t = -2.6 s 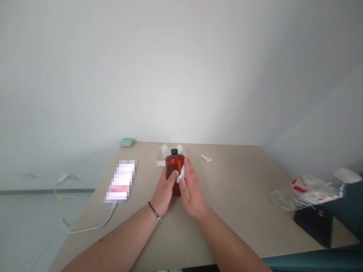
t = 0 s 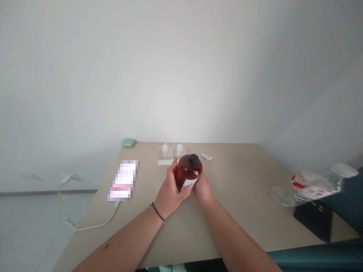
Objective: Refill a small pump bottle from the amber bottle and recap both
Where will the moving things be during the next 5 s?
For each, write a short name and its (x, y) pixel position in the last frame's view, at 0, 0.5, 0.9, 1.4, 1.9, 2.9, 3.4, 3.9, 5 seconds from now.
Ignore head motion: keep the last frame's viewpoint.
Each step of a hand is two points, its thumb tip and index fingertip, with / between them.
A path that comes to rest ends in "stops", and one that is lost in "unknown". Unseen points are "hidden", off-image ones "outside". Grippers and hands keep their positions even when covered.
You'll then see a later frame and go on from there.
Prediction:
amber bottle with black cap: (188, 172) (183, 173) (181, 170) (185, 175) (176, 170) (178, 170) (182, 171) (174, 167) (179, 172)
crumpled white tissue: hidden hidden (190, 180) (193, 164) (186, 187) (191, 175) (193, 170) (192, 165) (191, 181)
left hand: (191, 184)/(178, 164) (183, 177)/(175, 161) (184, 179)/(175, 159) (192, 187)/(180, 165) (186, 177)/(166, 158) (183, 179)/(170, 159) (190, 181)/(175, 160) (186, 177)/(165, 161) (186, 182)/(169, 163)

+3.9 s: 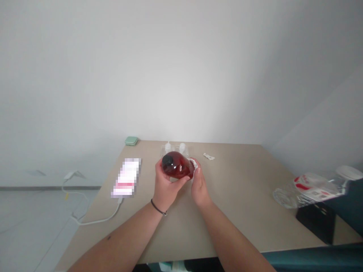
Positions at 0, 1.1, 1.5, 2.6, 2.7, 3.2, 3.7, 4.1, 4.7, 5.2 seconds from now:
amber bottle with black cap: (177, 165) (182, 171) (182, 174) (179, 171) (179, 168) (181, 169) (193, 174) (198, 148) stops
crumpled white tissue: (194, 165) (193, 180) (198, 174) (190, 187) (193, 184) (207, 173) (205, 183) (207, 151) (204, 155) (204, 156)
left hand: (188, 176)/(168, 160) (188, 181)/(171, 162) (191, 184)/(172, 164) (187, 182)/(170, 162) (186, 181)/(170, 162) (186, 180)/(174, 159) (193, 190)/(185, 162) (177, 173)/(175, 165) (170, 166)/(161, 152) (170, 166)/(161, 151)
right hand: (198, 167)/(189, 159) (192, 165)/(186, 171) (195, 164)/(189, 168) (188, 167)/(179, 170) (187, 168)/(182, 174) (211, 160)/(209, 167) (191, 182)/(196, 167) (194, 151)/(203, 143) (193, 153)/(201, 144) (194, 155)/(206, 144)

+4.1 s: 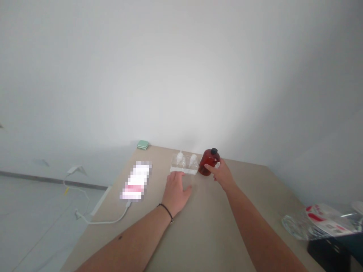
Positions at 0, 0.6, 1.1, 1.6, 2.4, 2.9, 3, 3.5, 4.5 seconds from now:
crumpled white tissue: (217, 165) (213, 169) (213, 171) (216, 180) (221, 185) stops
left hand: (187, 184)/(185, 175) (179, 175)/(171, 160) (178, 175)/(171, 159) (181, 188)/(188, 177) (136, 201)/(135, 186) stops
right hand: (205, 164)/(213, 157) (202, 166)/(211, 158) (203, 168)/(215, 158) (214, 171)/(218, 164) (220, 176)/(221, 170) stops

